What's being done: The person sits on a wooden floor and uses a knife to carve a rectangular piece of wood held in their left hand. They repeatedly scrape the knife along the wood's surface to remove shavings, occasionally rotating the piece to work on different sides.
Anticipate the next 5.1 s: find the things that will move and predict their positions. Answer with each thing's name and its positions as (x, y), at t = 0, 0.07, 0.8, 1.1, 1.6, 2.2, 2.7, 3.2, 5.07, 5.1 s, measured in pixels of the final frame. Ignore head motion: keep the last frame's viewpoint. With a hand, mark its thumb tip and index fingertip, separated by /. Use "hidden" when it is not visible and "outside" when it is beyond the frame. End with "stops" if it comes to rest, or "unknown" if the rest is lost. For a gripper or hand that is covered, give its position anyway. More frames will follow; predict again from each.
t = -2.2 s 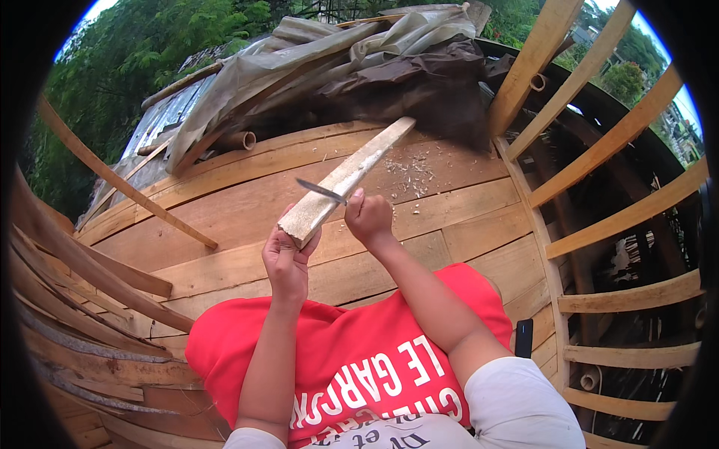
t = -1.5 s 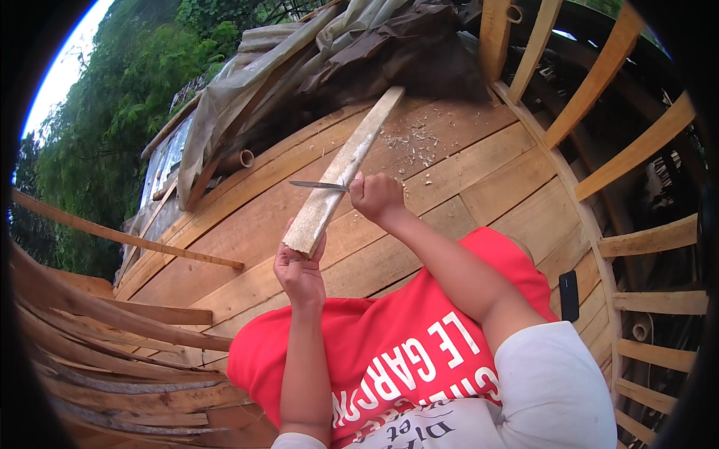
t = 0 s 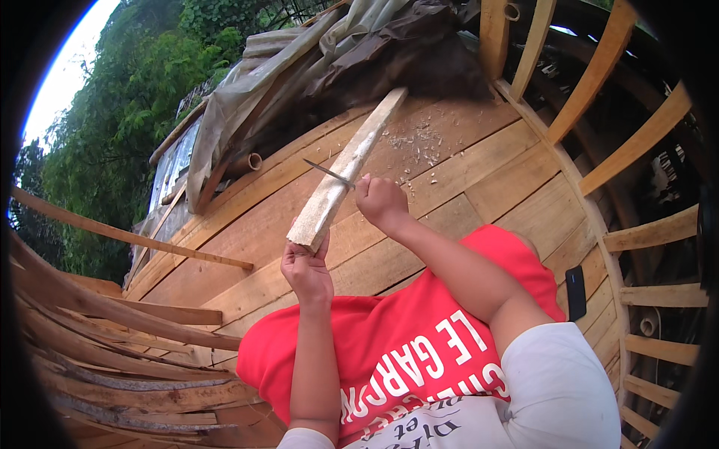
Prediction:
pale rectangular wood piece: (347, 167) (343, 170) (344, 169) (353, 168) (346, 169) (339, 169) (345, 168) (347, 165) (335, 162) (334, 161)
metal carving knife: (343, 181) (325, 195) (328, 198) (366, 158) (315, 221) (328, 189) (334, 209) (370, 159) (350, 153) (350, 152)
left hand: (300, 239)/(302, 221) (299, 241)/(302, 224) (301, 243)/(297, 222) (313, 242)/(308, 219) (304, 246)/(302, 227) (288, 237)/(293, 219) (298, 238)/(302, 222) (300, 231)/(309, 214) (290, 215)/(302, 203) (290, 214)/(301, 201)
right hand: (363, 178)/(368, 197) (354, 188)/(363, 207) (353, 195)/(359, 214) (379, 164)/(380, 182) (337, 205)/(349, 220) (353, 186)/(361, 205) (355, 192)/(368, 209) (391, 162)/(396, 181) (361, 158)/(381, 182) (359, 159)/(379, 183)

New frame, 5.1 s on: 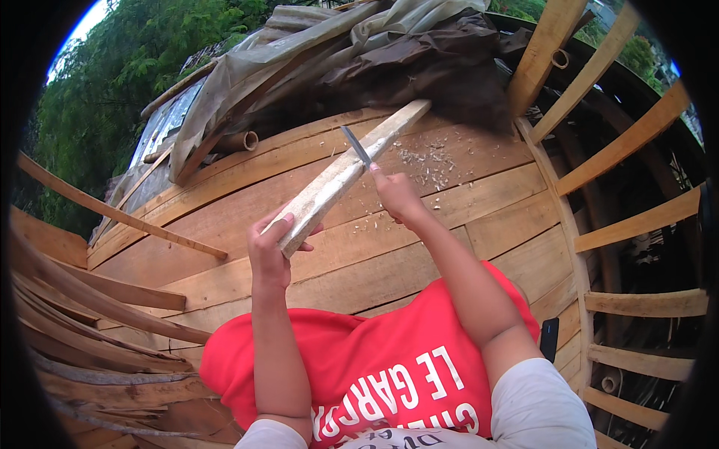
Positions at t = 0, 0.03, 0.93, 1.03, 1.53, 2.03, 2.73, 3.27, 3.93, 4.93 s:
pale rectangular wood piece: (351, 166) (350, 165) (382, 157) (379, 161) stops
metal carving knife: (364, 157) (365, 156) (390, 143) (372, 154) (393, 145) (379, 154) (404, 143) (380, 149) stops
right hand: (374, 166)/(389, 197) (372, 166)/(387, 197) (395, 154)/(402, 191) (381, 163)/(394, 198) (400, 155)/(401, 194) (386, 163)/(395, 199) (400, 154)/(406, 192) (385, 162)/(396, 199) (388, 162)/(396, 200) (380, 161)/(407, 192)

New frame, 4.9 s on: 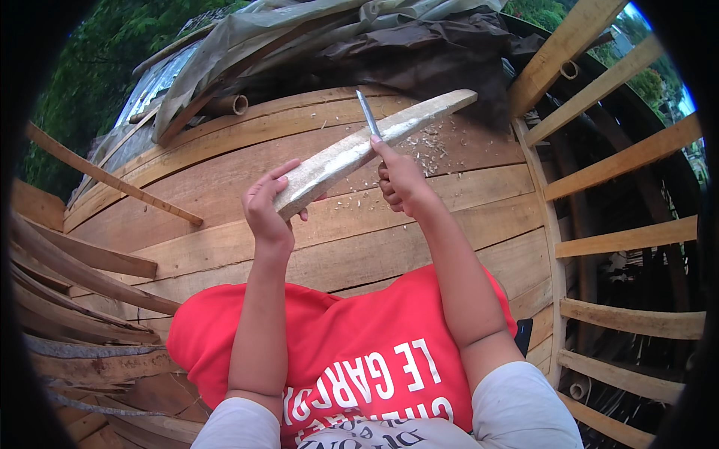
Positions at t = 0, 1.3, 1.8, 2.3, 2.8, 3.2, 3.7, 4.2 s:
metal carving knife: (374, 129) (411, 206) (419, 178) (437, 201) (445, 206) (385, 209) (402, 176) (421, 183)
right hand: (374, 138)/(398, 173) (433, 218)/(429, 204) (431, 200)/(433, 190) (454, 213)/(452, 201) (463, 213)/(463, 202) (408, 219)/(403, 204) (416, 204)/(406, 181) (437, 205)/(429, 188)

